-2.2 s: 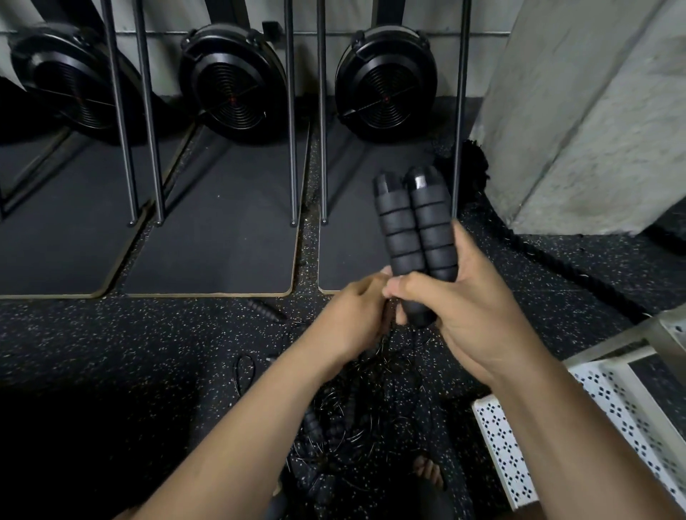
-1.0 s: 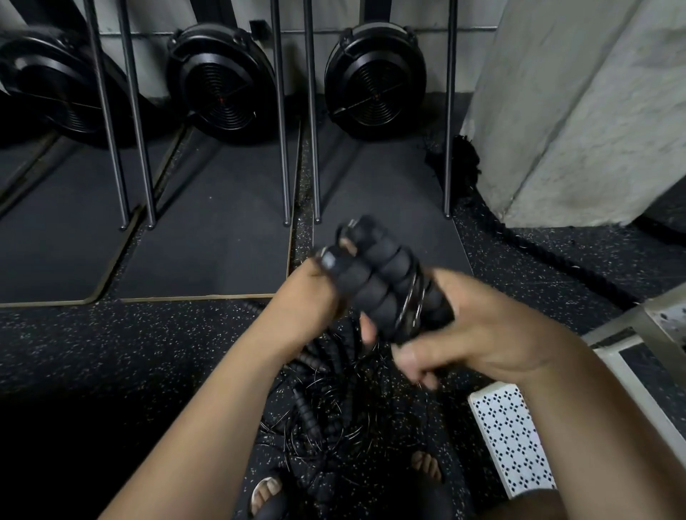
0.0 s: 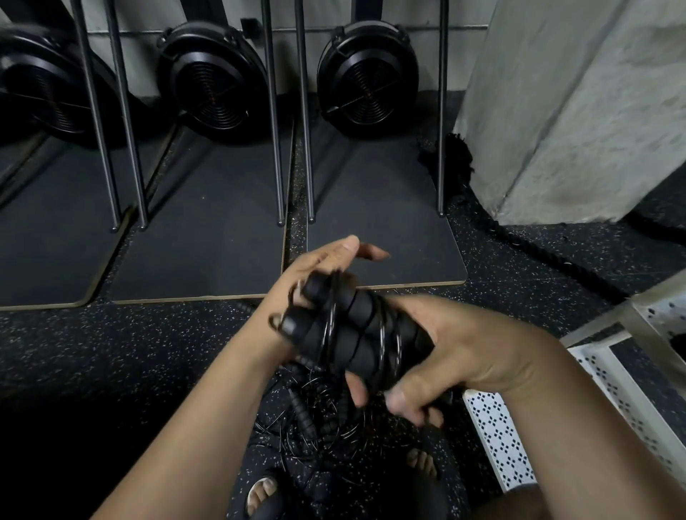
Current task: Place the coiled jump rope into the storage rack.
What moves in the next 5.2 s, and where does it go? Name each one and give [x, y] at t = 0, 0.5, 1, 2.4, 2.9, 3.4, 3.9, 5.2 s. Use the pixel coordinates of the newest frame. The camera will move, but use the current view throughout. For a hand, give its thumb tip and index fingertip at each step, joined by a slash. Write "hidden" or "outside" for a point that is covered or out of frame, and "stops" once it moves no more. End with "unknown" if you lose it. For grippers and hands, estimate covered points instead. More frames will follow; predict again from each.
black jump rope with foam handles: [356, 332] [407, 261] [366, 372] [364, 371] [380, 260] [425, 228] [390, 338] [420, 234]
left hand: [360, 245]/[375, 272] [367, 263]/[370, 228] [376, 269]/[390, 270] [399, 292]/[362, 329] [345, 280]/[353, 316] [368, 286]/[364, 309] [395, 326]/[372, 329] [345, 261]/[372, 273]
right hand: [385, 397]/[352, 359] [398, 303]/[414, 272] [402, 417]/[368, 379] [395, 410]/[373, 369] [390, 323]/[373, 261] [416, 271]/[449, 235] [414, 370]/[400, 331] [429, 277]/[410, 240]

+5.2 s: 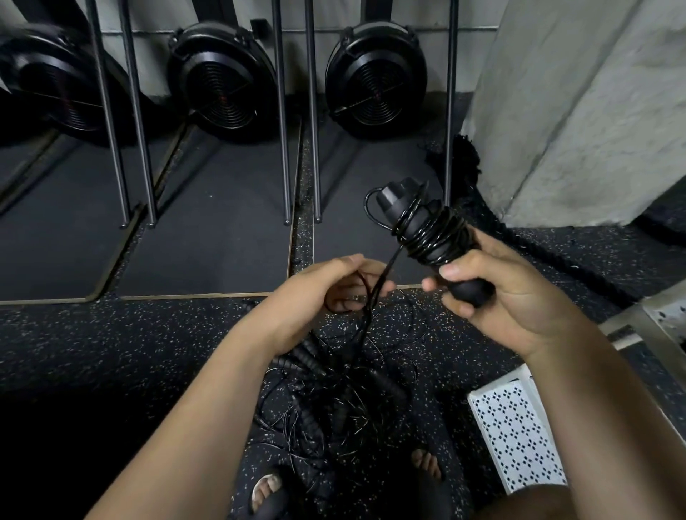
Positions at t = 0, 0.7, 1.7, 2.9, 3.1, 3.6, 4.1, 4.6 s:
black jump rope with foam handles: [431, 234] [435, 225] [421, 235] [415, 233] [423, 237] [380, 324] [359, 323] [388, 247]
left hand: [355, 259]/[382, 272] [367, 290]/[361, 258] [364, 295]/[361, 298] [375, 285]/[379, 283] [391, 298]/[395, 302] [386, 329]/[381, 303] [358, 296]/[366, 298] [380, 280]/[380, 302]
right hand: [440, 276]/[421, 240] [447, 267]/[432, 236] [415, 269]/[422, 244] [413, 272]/[418, 247] [412, 272]/[426, 248] [387, 361]/[389, 320] [397, 363]/[361, 309] [384, 266]/[406, 262]

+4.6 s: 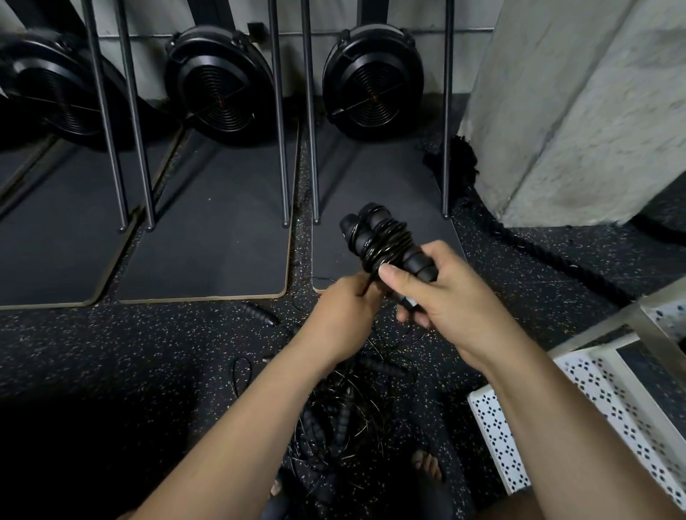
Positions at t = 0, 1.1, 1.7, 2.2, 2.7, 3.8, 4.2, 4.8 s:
black jump rope with foam handles: [386, 249] [418, 238] [404, 223] [375, 229] [363, 249] [336, 272] [365, 277] outside
left hand: [378, 282]/[379, 304] [386, 282]/[400, 274] [375, 278]/[383, 274] [343, 266]/[346, 260] [326, 240]/[331, 253] [301, 205]/[328, 231] [328, 207]/[343, 230] outside
right hand: [382, 268]/[404, 263] [412, 241]/[429, 244] [388, 251]/[416, 248] [366, 271]/[397, 257] [363, 279]/[380, 279] [348, 303]/[342, 289] [373, 281]/[371, 263] outside

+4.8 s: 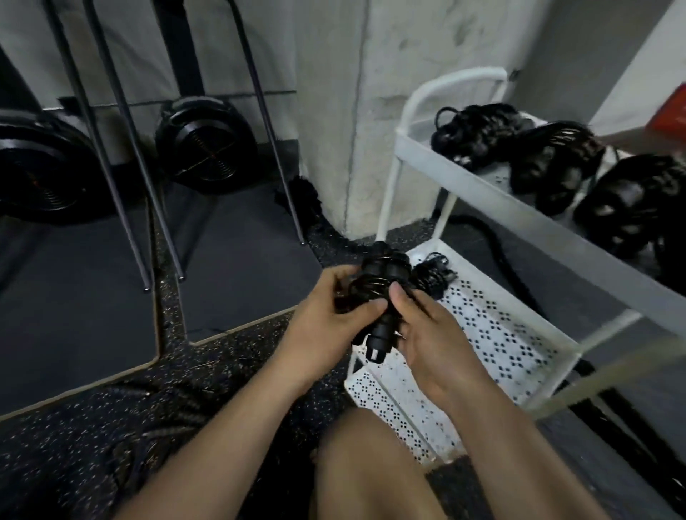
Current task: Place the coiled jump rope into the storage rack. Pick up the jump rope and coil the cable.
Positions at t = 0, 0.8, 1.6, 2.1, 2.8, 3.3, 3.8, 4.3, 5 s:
black jump rope with foam handles: [379, 295] [458, 301] [450, 304] [451, 304] hidden hidden hidden hidden hidden
black jump rope with foam handles: hidden hidden hidden hidden [271, 386] [267, 393] [266, 372] [228, 305] [212, 224]
left hand: [383, 304]/[365, 275] [463, 306]/[448, 270] [415, 285]/[428, 256] [298, 332]/[308, 327] [258, 408]/[263, 396] [264, 403]/[262, 382] [259, 383]/[258, 375] [217, 381]/[215, 386] [174, 358]/[175, 372]
right hand: [394, 288]/[380, 289] [490, 292]/[477, 302] [476, 301]/[482, 304] [350, 356]/[353, 360] [282, 390]/[282, 382] [278, 392]/[272, 380] [271, 369]/[275, 363] [218, 302]/[225, 301] [200, 233]/[203, 232]

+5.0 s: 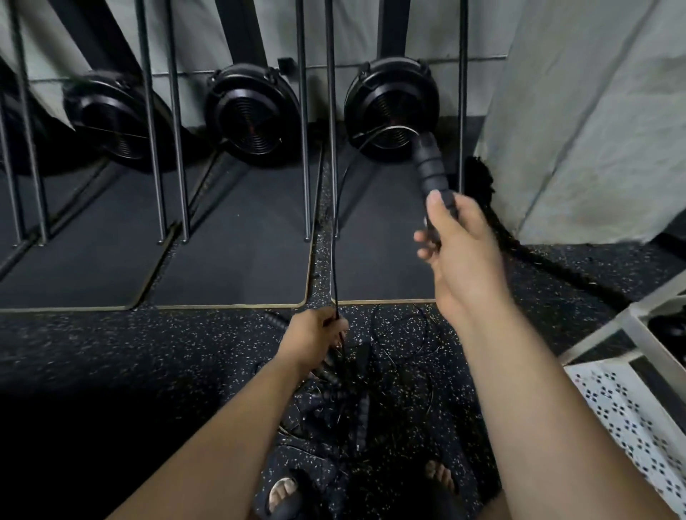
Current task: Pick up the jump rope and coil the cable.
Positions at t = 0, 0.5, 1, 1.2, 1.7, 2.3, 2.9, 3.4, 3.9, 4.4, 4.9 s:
black jump rope with foam handles: [433, 188] [375, 299] [358, 334] [390, 308] [468, 254] [379, 309] [391, 304] [462, 260] [382, 308] [370, 314] [442, 263]
left hand: [343, 319]/[342, 333] [342, 260]/[338, 279] [313, 247]/[310, 275] [334, 261]/[343, 292] [383, 341]/[390, 350] [349, 269]/[356, 274] [336, 294]/[346, 302] [377, 332]/[375, 332] [357, 280]/[355, 289] [329, 259]/[333, 271] [374, 341]/[379, 337]
right hand: [433, 195]/[431, 195] [350, 317]/[352, 300] [343, 358]/[343, 357] [360, 325]/[360, 324] [436, 240]/[441, 237] [357, 324]/[353, 315] [362, 309]/[360, 310] [432, 243]/[429, 238] [359, 322]/[357, 311] [353, 332]/[352, 332] [406, 255]/[406, 254]

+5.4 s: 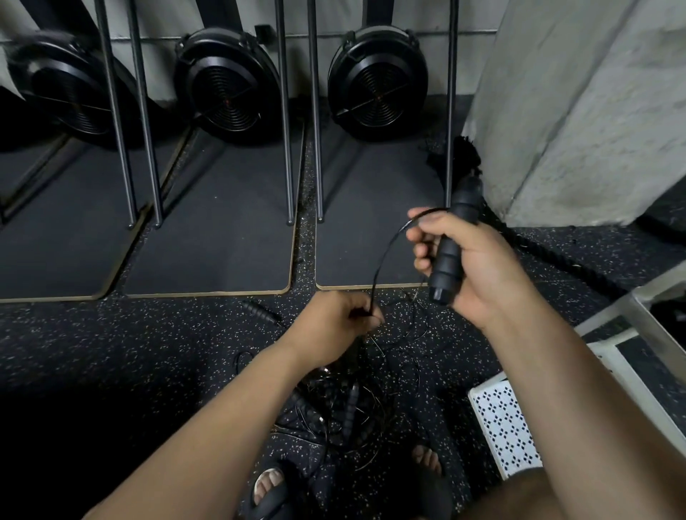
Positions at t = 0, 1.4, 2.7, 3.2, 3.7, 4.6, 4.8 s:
black jump rope with foam handles: [453, 243] [450, 245] [397, 283] [445, 248] [382, 303] [419, 258] [426, 251]
left hand: [374, 321]/[378, 324] [372, 329]/[376, 332] [329, 285]/[354, 281] [360, 319]/[366, 322] [350, 266]/[356, 262] [355, 318]/[359, 311] [363, 314]/[361, 314]
right hand: [420, 229]/[412, 219] [415, 234]/[414, 226] [367, 293]/[354, 284] [414, 240]/[399, 225] [357, 315]/[345, 306] [386, 257]/[375, 248] [392, 248]/[381, 237]

